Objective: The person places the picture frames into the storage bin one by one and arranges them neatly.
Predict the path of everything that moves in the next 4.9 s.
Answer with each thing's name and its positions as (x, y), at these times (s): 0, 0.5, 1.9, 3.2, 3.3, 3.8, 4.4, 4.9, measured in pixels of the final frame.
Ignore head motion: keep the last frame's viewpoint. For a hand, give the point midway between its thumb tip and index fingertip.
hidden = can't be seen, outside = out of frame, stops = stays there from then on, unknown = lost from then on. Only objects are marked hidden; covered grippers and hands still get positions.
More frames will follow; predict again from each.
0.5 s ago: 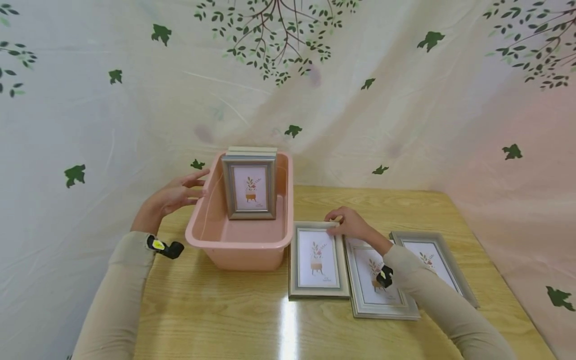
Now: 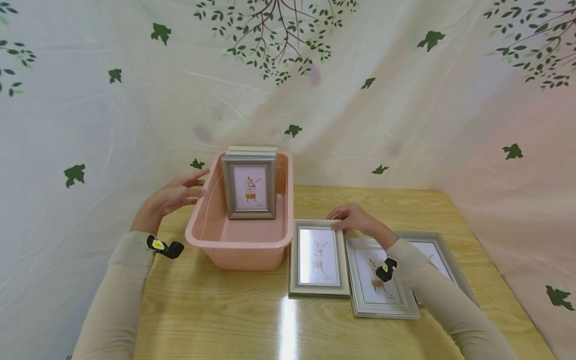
champagne gold picture frame: (318, 257) (318, 253) (320, 225) (330, 175) (328, 170) (307, 146) (263, 155) (255, 174)
right hand: (330, 223) (333, 217) (340, 192) (352, 135) (351, 129) (340, 103) (295, 118) (282, 139)

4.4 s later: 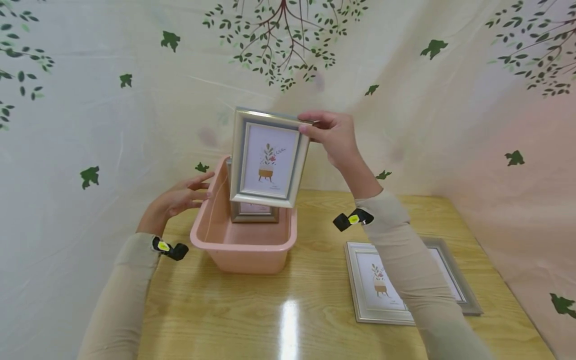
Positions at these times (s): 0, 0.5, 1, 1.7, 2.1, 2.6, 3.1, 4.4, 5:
champagne gold picture frame: (269, 159) (261, 178) (262, 189) (261, 197) (262, 200) (259, 202) (255, 202) stops
right hand: (300, 123) (287, 144) (286, 158) (280, 170) (279, 176) (275, 179) (271, 178) (273, 174) (273, 173)

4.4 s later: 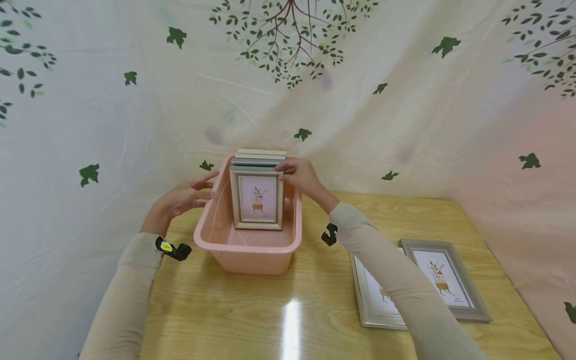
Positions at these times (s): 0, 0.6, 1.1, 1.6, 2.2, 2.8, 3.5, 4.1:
right hand: (278, 173) (278, 172) (282, 171) (287, 170) (312, 182) (354, 216) (385, 240) (390, 247)

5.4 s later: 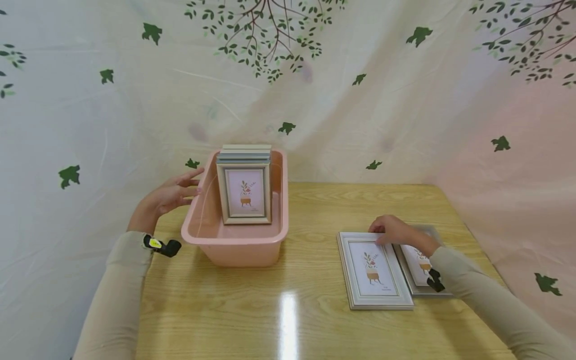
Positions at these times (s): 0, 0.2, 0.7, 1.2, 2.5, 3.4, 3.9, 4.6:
silver-white picture frame: (372, 270) (371, 270) (368, 263) (364, 257) (357, 243) (349, 231) (343, 219) (335, 177)
right hand: (373, 238) (371, 238) (369, 231) (367, 226) (369, 208) (366, 196) (362, 183) (362, 137)

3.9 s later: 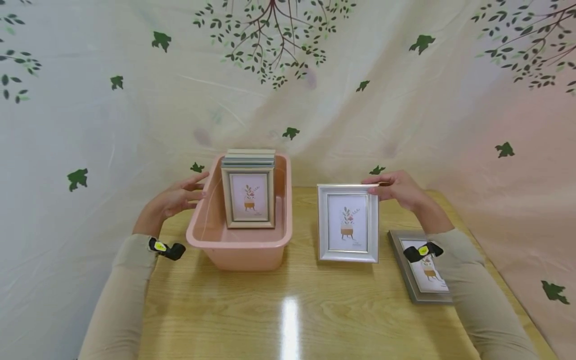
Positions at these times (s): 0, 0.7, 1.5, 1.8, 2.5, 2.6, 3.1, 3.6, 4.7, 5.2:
silver-white picture frame: (347, 223) (339, 181) (295, 161) (276, 164) (258, 176) (258, 179) (257, 187) (256, 196) (256, 203) (257, 203)
right hand: (366, 187) (366, 142) (324, 122) (306, 124) (285, 139) (285, 142) (282, 153) (277, 165) (272, 176) (272, 176)

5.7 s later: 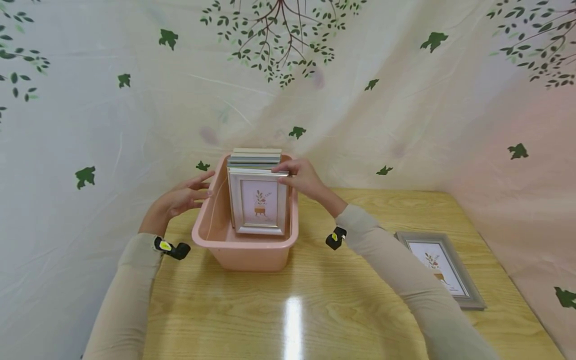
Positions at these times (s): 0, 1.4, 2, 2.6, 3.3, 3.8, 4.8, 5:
right hand: (276, 175) (277, 182) (276, 180) (276, 180) (277, 179) (278, 179) (296, 174) (308, 175)

